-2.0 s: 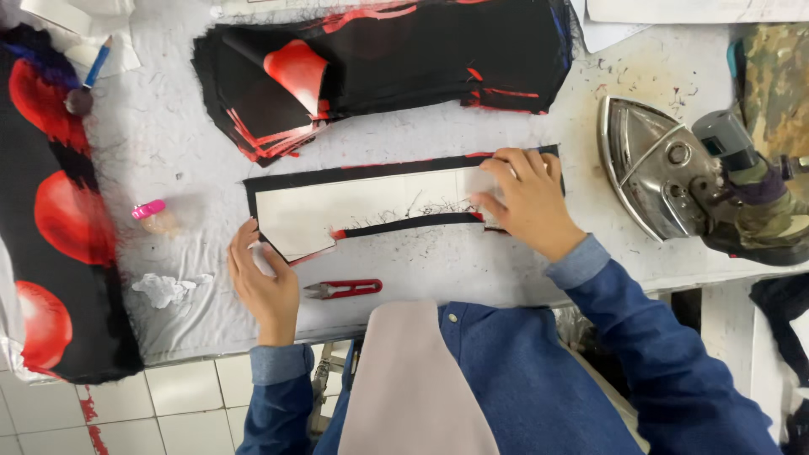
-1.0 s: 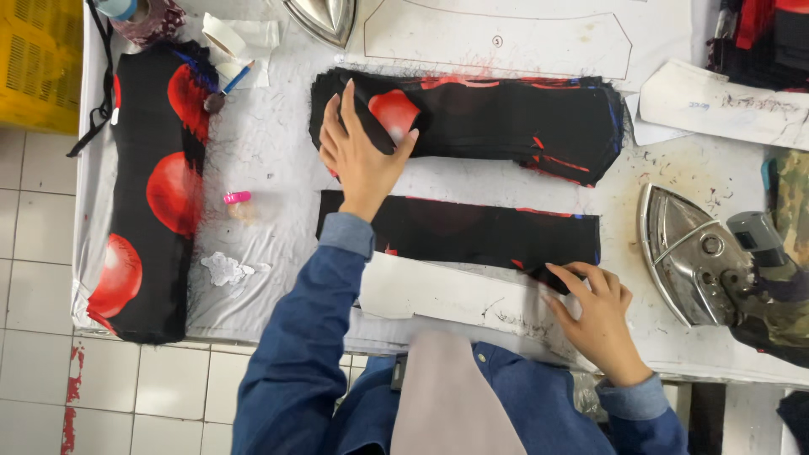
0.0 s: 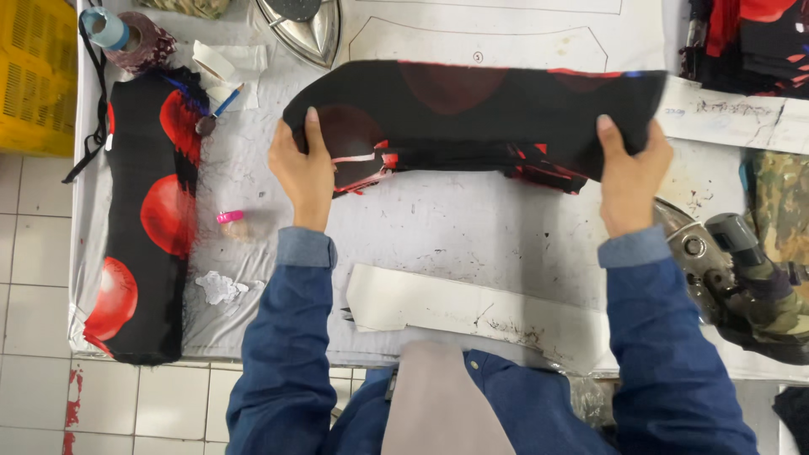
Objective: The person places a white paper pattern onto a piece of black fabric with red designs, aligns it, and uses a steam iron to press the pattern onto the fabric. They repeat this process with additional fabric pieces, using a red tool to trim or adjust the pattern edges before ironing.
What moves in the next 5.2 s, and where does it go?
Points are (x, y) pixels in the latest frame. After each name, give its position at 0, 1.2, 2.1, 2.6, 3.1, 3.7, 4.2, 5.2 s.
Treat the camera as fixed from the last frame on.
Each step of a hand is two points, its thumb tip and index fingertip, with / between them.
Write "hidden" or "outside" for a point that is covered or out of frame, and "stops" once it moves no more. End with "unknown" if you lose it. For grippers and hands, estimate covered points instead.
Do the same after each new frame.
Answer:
black and red fabric piece: (470, 106) (452, 132) stops
black and red fabric piece: (149, 217) (144, 218) (205, 275) (296, 311) (294, 361) (313, 358) (327, 361) (309, 376)
small white sticker: (109, 143) (109, 143) (133, 214) (259, 312) (279, 318) (306, 327) (320, 328) hidden
left hand: (304, 105)/(313, 121) (142, 327)/(133, 330) (196, 406)/(198, 407) (223, 340)/(227, 343) (270, 350)/(280, 340) (278, 350)/(287, 349) (283, 351)/(295, 341) (280, 366)/(293, 351)
right hand: (595, 116)/(613, 107) (203, 239)/(208, 203) (137, 217)/(136, 214) (299, 307)/(306, 311) (272, 340)/(262, 332) (285, 337)/(279, 332) (306, 319)/(301, 330) (283, 345)/(280, 352)

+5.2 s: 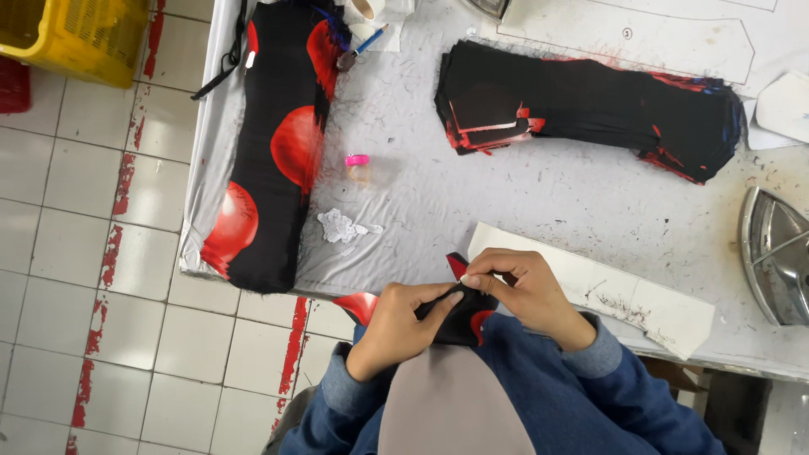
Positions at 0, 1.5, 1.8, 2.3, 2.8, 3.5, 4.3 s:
black and red fabric piece: (458, 316) (296, 358) (337, 320) (428, 279) (589, 289) (601, 236) (622, 224)
left hand: (460, 297)/(469, 286) (291, 358)/(294, 356) (336, 309)/(321, 320) (444, 262)/(445, 258) (613, 284)/(628, 279) (452, 205)/(465, 208) (490, 187)/(491, 181)
right hand: (467, 278)/(460, 284) (336, 245)/(341, 254) (419, 237)/(406, 216) (557, 275)/(591, 267) (606, 295)/(606, 293) (716, 299)/(705, 278) (736, 242)/(753, 254)

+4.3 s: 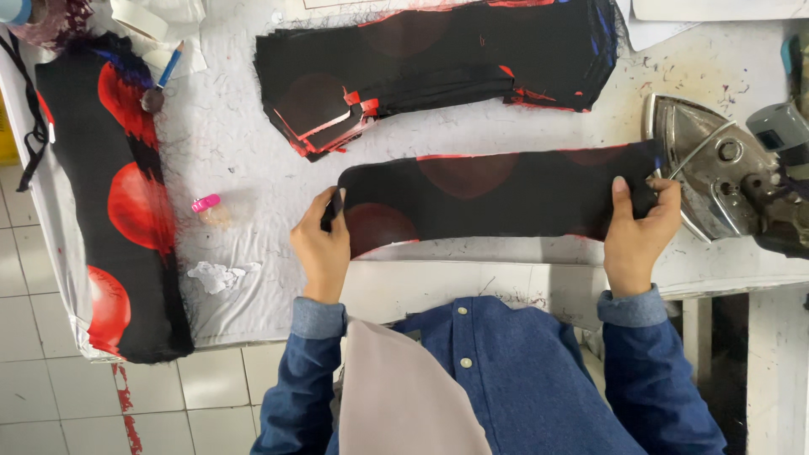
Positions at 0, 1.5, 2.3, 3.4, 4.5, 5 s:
white paper collar pattern: (470, 279) (478, 260) (463, 198) (470, 199) stops
black and red fabric piece: (496, 195) (467, 165) stops
left hand: (337, 199)/(338, 191) (337, 247)/(323, 273) (340, 193)/(328, 202) (336, 204)/(328, 216) (321, 205)/(317, 218) (328, 204)/(322, 214)
right hand: (623, 180)/(641, 189) (603, 265)/(617, 264) (588, 185)/(605, 194) (593, 229)/(590, 214) (584, 230)/(583, 217) (592, 230)/(593, 212)

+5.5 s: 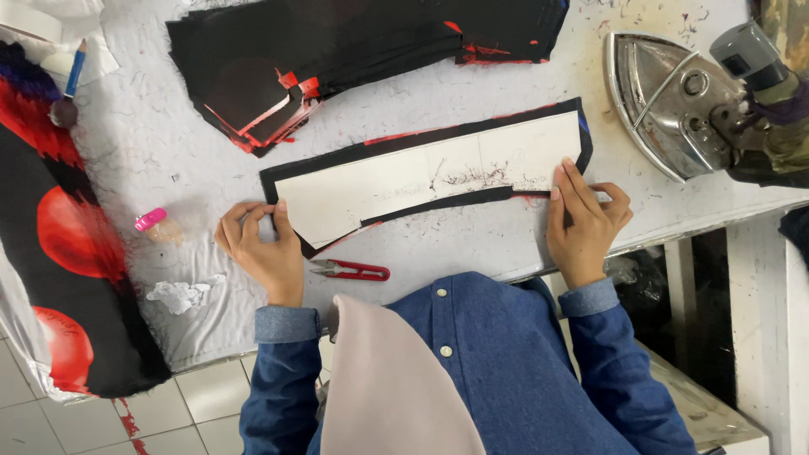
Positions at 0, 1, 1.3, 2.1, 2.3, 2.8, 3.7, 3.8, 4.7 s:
black and red fabric piece: (425, 136) (438, 202) (439, 202) (436, 203) (437, 202) (436, 203) (436, 205) (437, 204) (435, 136)
red thread snips: (351, 270) (351, 270) (351, 270) (351, 270) (351, 270) (351, 270) (351, 270) (351, 270) (483, 243)
left hand: (279, 202)/(274, 213) (277, 199)/(273, 211) (276, 198)/(271, 210) (275, 200)/(270, 211) (276, 201)/(271, 212) (273, 201)/(268, 212) (275, 201)/(270, 212) (275, 202)/(270, 213) (371, 192)/(367, 178)
right hand: (558, 187)/(558, 168) (402, 231)/(383, 227) (413, 234)/(393, 229) (423, 231)/(400, 214) (430, 233)/(408, 219) (388, 235)/(365, 230) (452, 231)/(430, 216) (439, 235)/(421, 218) (511, 270)/(493, 241)

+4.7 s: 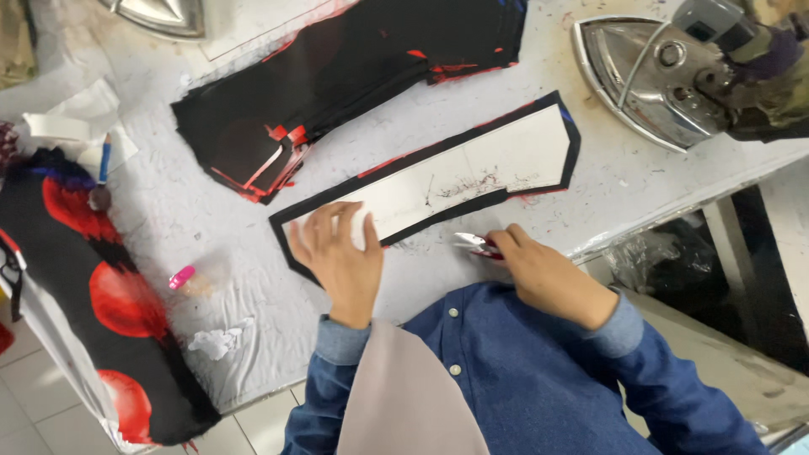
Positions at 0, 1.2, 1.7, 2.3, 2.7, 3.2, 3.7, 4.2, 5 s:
red thread snips: (487, 248) (590, 228) (522, 225) (514, 217) (511, 216) (510, 218) (511, 230) (457, 248) (402, 252)
left hand: (368, 219)/(361, 206) (496, 211)/(495, 177) (497, 210)/(510, 182) (496, 208)/(501, 181) (495, 209)/(503, 185) (494, 210)/(504, 188) (436, 230)/(446, 209) (399, 259)/(400, 237) (359, 279)/(354, 253)
right hand: (516, 271)/(494, 245) (583, 211)/(575, 205) (529, 207)/(512, 242) (517, 206)/(506, 241) (514, 207)/(504, 240) (512, 208)/(504, 241) (515, 223)/(510, 258) (448, 250)/(453, 235) (387, 258)/(400, 265)

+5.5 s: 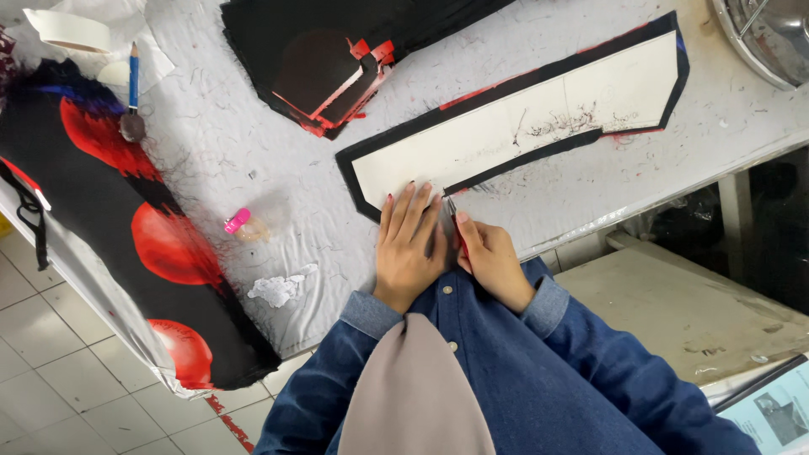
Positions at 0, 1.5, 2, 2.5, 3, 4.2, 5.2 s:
red thread snips: (458, 230) (448, 225) (448, 222) (448, 221) (468, 232) (420, 233) (420, 233)
metal steam iron: (769, 35) (769, 35) (769, 35) (769, 35) (769, 35) (769, 35) (678, 148)
left hand: (439, 221)/(442, 195) (441, 218)/(441, 195) (439, 217)/(441, 196) (441, 217)/(443, 195) (405, 219)/(419, 206) (576, 143)/(566, 140) (555, 133)/(542, 131)
right hand: (460, 211)/(453, 250) (449, 208)/(447, 244) (450, 208)/(452, 246) (452, 207)/(454, 243) (465, 237)/(469, 247) (698, 71)/(713, 37) (672, 171)/(663, 137)

